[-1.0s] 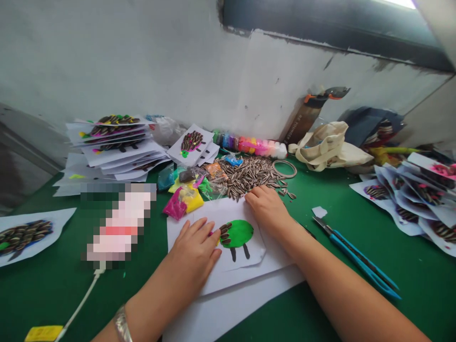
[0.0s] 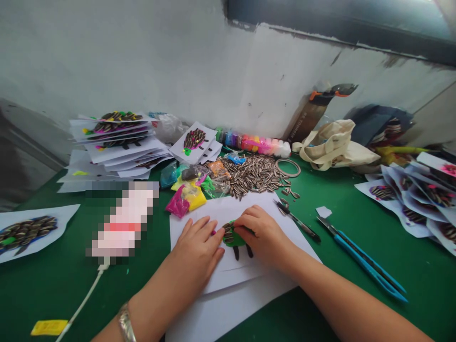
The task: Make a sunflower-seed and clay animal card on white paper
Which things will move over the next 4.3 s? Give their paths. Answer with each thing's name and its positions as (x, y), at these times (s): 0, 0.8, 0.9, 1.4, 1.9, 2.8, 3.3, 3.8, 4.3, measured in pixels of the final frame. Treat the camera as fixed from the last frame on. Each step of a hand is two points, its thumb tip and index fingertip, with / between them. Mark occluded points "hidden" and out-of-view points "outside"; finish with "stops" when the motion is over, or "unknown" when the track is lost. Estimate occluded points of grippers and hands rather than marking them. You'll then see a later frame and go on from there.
right hand: (236, 226)/(235, 230) (238, 225)/(238, 232) (239, 224)/(237, 232) (261, 195)/(255, 199) (257, 194)/(253, 196) (242, 228)/(235, 230) (242, 232)/(235, 236) (241, 232)/(235, 237) (247, 232)/(239, 236)

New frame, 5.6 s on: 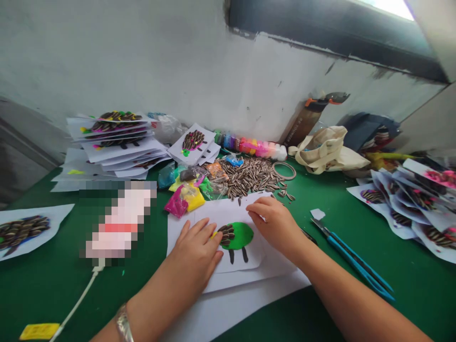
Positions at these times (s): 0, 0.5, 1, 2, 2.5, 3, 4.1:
striped sunflower seed: (239, 201) (238, 218) (235, 241) (230, 237) stops
left hand: (215, 248)/(223, 236) (216, 249)/(223, 234) (218, 250)/(225, 241) (220, 250)/(226, 244) (220, 250)/(226, 243) (218, 250)/(225, 240) (221, 262)/(224, 262)
right hand: (252, 211)/(244, 214) (243, 203)/(242, 206) (246, 242)/(237, 248) (239, 238)/(232, 245) (243, 236)/(239, 245) (264, 217)/(256, 217) (247, 248)/(239, 252)

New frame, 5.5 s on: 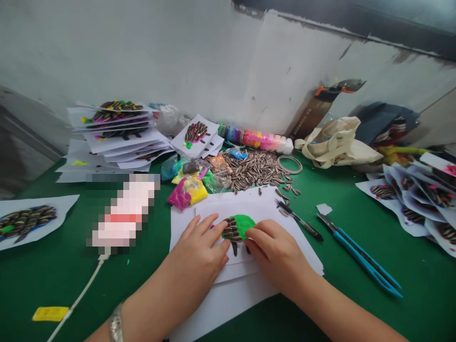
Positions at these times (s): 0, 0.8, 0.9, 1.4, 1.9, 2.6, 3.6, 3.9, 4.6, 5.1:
left hand: (224, 251)/(228, 249) (223, 251)/(230, 244) (222, 251)/(229, 244) (221, 251)/(229, 244) (221, 253)/(229, 245) (221, 255)/(230, 246) (218, 236)/(221, 225) (217, 238)/(220, 223) (218, 245)/(216, 218) (218, 244)/(217, 219)
right hand: (250, 236)/(245, 243) (244, 237)/(244, 250) (244, 237)/(243, 249) (250, 238)/(245, 248) (249, 240)/(243, 247) (256, 202)/(249, 206) (246, 218)/(242, 221) (246, 216)/(237, 216) (246, 213)/(239, 214) (242, 212)/(237, 216)

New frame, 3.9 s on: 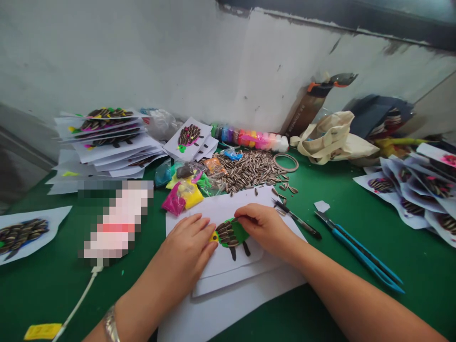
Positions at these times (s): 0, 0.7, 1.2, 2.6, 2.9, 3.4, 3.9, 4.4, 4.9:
striped sunflower seed: (232, 194) (232, 194) (232, 194) (232, 194) (236, 203) (245, 223) (235, 222) (230, 224) (231, 225)
right hand: (242, 219)/(234, 219) (243, 215)/(235, 217) (238, 215)/(234, 219) (240, 194)/(234, 199) (234, 195)/(232, 198) (250, 218)/(243, 221) (239, 221)/(237, 224) (236, 219)/(234, 225) (239, 220)/(241, 228)

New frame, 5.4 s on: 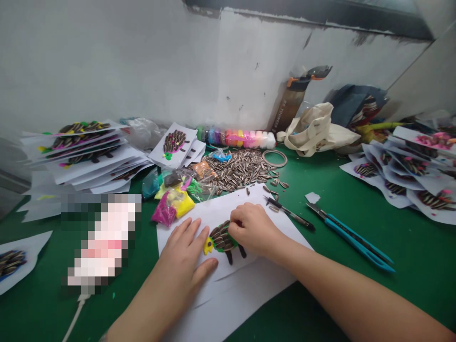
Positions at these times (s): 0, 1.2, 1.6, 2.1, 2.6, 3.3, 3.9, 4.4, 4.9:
striped sunflower seed: (248, 191) (249, 190) (234, 230) (232, 233) stops
right hand: (236, 223)/(238, 232) (253, 190)/(249, 198) (238, 229)/(236, 237) (239, 232)/(232, 239) (237, 232)/(233, 240) (235, 231)/(232, 238) (236, 229)/(236, 236) (247, 197)/(239, 200) (246, 191)/(236, 193)

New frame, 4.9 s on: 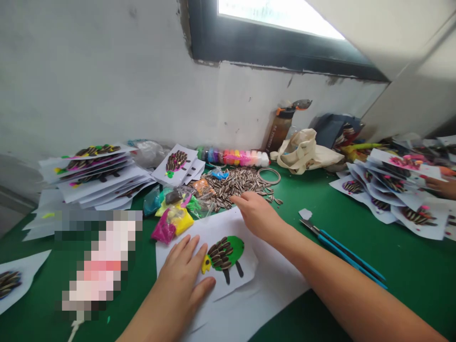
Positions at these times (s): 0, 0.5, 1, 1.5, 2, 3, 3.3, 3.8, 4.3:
right hand: (244, 207)/(235, 209) (237, 249)/(234, 253) (237, 250)/(234, 258) (244, 249)/(241, 257) (239, 252)/(239, 259) (272, 220)/(268, 223) (270, 223)/(270, 232) (280, 217)/(275, 218) (288, 208)/(284, 210)

